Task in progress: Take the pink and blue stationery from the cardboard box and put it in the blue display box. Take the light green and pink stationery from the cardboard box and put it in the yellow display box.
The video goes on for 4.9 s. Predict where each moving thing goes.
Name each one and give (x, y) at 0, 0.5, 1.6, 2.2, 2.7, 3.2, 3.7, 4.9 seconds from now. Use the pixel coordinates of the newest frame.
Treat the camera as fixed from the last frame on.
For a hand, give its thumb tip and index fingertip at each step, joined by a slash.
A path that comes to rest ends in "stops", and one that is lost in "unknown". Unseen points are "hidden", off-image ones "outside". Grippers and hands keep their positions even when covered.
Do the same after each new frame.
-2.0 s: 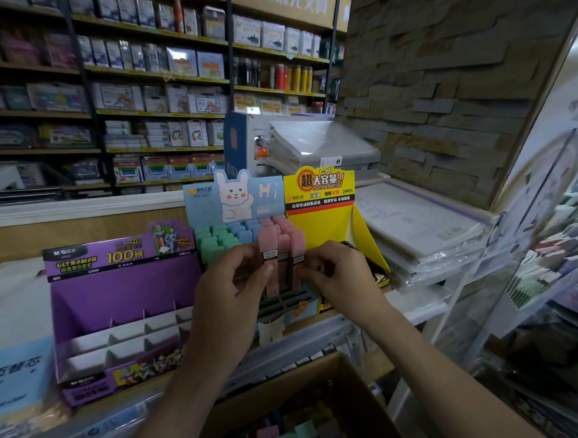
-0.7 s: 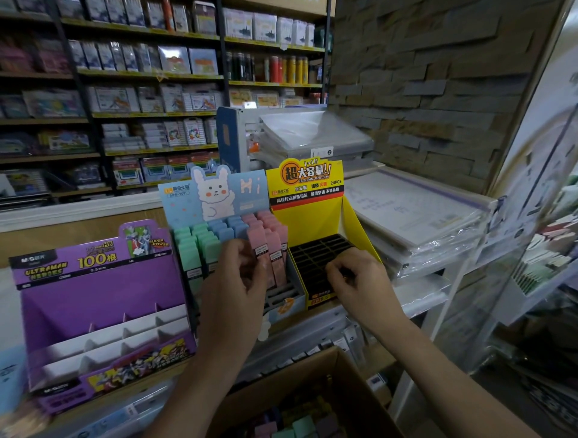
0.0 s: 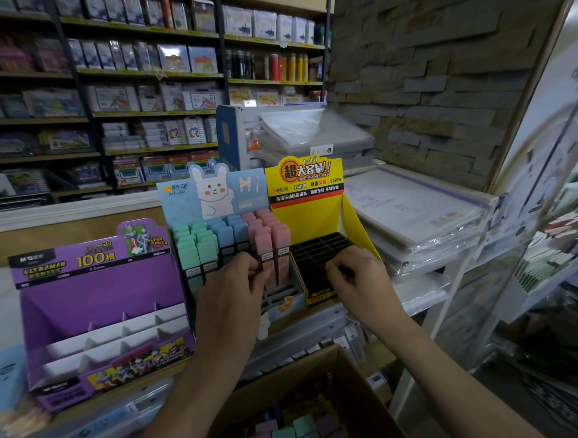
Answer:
wide mint green lead case: hidden hidden outside outside outside outside outside (353, 240)
wide mint green lead case: hidden hidden outside outside outside outside outside (296, 389)
wide mint green lead case: hidden hidden hidden hidden hidden outside outside (268, 389)
left hand: (268, 266)/(263, 269) (270, 283)/(269, 272) outside outside outside outside outside (306, 382)/(300, 361)
right hand: (332, 264)/(334, 279) (346, 263)/(343, 274) outside outside outside outside outside (352, 230)/(348, 224)

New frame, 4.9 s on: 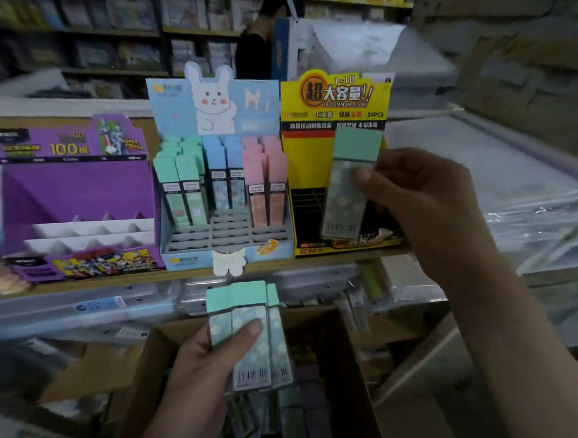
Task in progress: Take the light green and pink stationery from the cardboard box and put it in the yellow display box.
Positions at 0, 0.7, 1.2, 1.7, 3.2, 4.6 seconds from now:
wide mint green lead case: (350, 183) (313, 154) (304, 163) (303, 154) (303, 154) hidden
wide mint green lead case: (279, 336) (284, 314) (272, 319) (249, 339) (327, 155) (416, 114)
wide mint green lead case: (250, 335) (247, 330) (235, 331) (224, 341) (262, 274) (300, 244)
wide mint green lead case: (219, 325) (217, 317) (201, 322) (183, 334) (229, 267) (276, 238)
left hand: (262, 332)/(265, 309) (263, 323)/(261, 303) (250, 327)/(244, 303) (234, 338)/(231, 314) (280, 272)/(270, 245) (330, 237)/(310, 214)
right hand: (360, 174)/(360, 166) (321, 149)/(318, 135) (310, 159)/(311, 158) (322, 149)/(327, 138) (330, 151)/(331, 148) (338, 183)/(332, 204)

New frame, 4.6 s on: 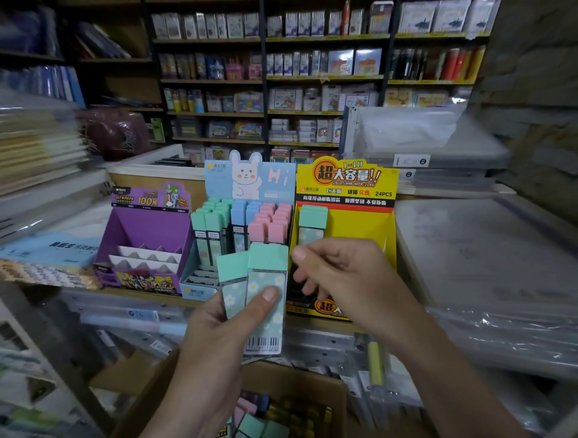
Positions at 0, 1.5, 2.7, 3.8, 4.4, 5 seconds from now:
wide mint green lead case: (266, 298) (312, 233) (315, 247) (315, 247) hidden hidden
wide mint green lead case: (234, 287) (242, 297) (256, 262) (320, 221) (309, 243) (310, 245)
left hand: (276, 297)/(275, 274) (242, 274)/(250, 262) (262, 242)/(270, 227) (335, 214)/(328, 199) (315, 224)/(317, 215) (297, 235)/(305, 218)
right hand: (296, 252)/(292, 269) (323, 225)/(322, 225) (332, 230)/(331, 240) (452, 270)/(456, 268) (457, 273)/(457, 268) (450, 264)/(455, 264)

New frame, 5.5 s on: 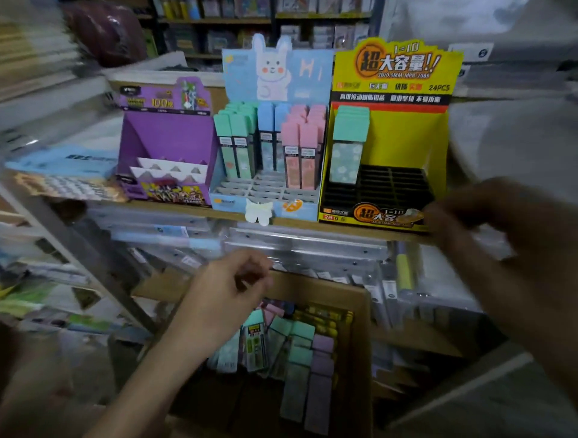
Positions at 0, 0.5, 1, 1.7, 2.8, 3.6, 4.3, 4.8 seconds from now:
wide mint green lead case: hidden hidden hidden (271, 364) (241, 299) (315, 125) (334, 128) (337, 143)
wide mint green lead case: hidden hidden hidden hidden (273, 265) (262, 201) (266, 181) (272, 186)
wide mint green lead case: hidden hidden hidden hidden (260, 267) (237, 188) (239, 172) (244, 177)
left hand: (268, 279)/(271, 271) (272, 342)/(279, 326) (270, 343)/(274, 339) (281, 344)/(273, 348) (261, 274)/(284, 281) (253, 188)/(274, 187) (264, 174)/(279, 174) (268, 179)/(282, 176)
right hand: (430, 216)/(427, 215) (298, 357)/(304, 333) (288, 378)/(301, 323) (273, 370)/(288, 344) (266, 301)/(276, 279) (373, 145)/(369, 143) (359, 141)/(354, 135) (354, 147)/(366, 153)

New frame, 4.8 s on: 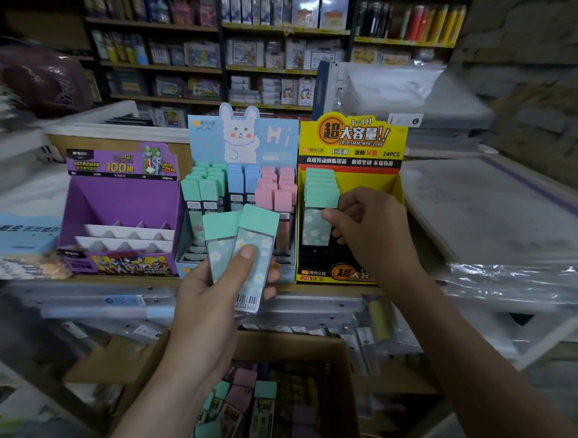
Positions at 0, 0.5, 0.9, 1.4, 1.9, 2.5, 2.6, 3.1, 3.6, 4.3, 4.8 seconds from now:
wide mint green lead case: (253, 258) (256, 263) (270, 264) (323, 229) (329, 215) (318, 222) (319, 223) (320, 223) (329, 215) (329, 215) hidden
wide mint green lead case: (221, 249) (224, 253) (233, 254) (237, 278) (230, 275) (244, 266) (247, 261) (273, 246) (307, 217) (320, 219) (325, 221)
left hand: (248, 250)/(261, 244) (253, 253)/(262, 245) (265, 254)/(275, 245) (239, 250)/(268, 262) (229, 255)/(241, 244) (247, 246)/(256, 243) (250, 246)/(261, 235) (276, 238)/(283, 241) (311, 217)/(308, 199) (320, 221)/(324, 206) (320, 222)/(317, 211)
right hand: (326, 209)/(337, 213) (329, 213)/(344, 209) (292, 236)/(290, 263) (343, 212)/(342, 226) (345, 207)/(344, 210) (330, 214)/(337, 221) (330, 215)/(336, 221) (332, 219)/(338, 227) (457, 193)/(454, 194) (455, 218)/(458, 215) (452, 221)/(455, 218)

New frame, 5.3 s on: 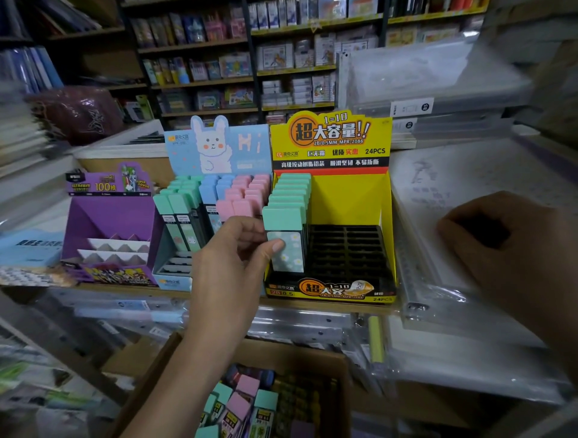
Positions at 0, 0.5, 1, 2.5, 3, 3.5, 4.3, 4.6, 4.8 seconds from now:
wide mint green lead case: (263, 415) (263, 415) (263, 415) outside (260, 430) (256, 426) (234, 403) (235, 396) (239, 397)
pair of mint green lead cases: hidden outside outside outside (211, 432) (213, 433) (209, 385) (205, 373) (206, 371)
left hand: (279, 241)/(273, 233) (252, 254)/(248, 244) (178, 361)/(179, 354) (191, 434)/(196, 431) outside/(215, 419) (207, 432)/(217, 409) (208, 388)/(226, 380) (206, 385)/(226, 371) (205, 388)/(228, 368)
right hand: (443, 227)/(445, 225) (442, 219)/(444, 220) (291, 324)/(291, 323) outside outside/(277, 423) (246, 430)/(255, 430) (218, 410)/(221, 404) (219, 403)/(233, 394) (217, 407)/(238, 393)

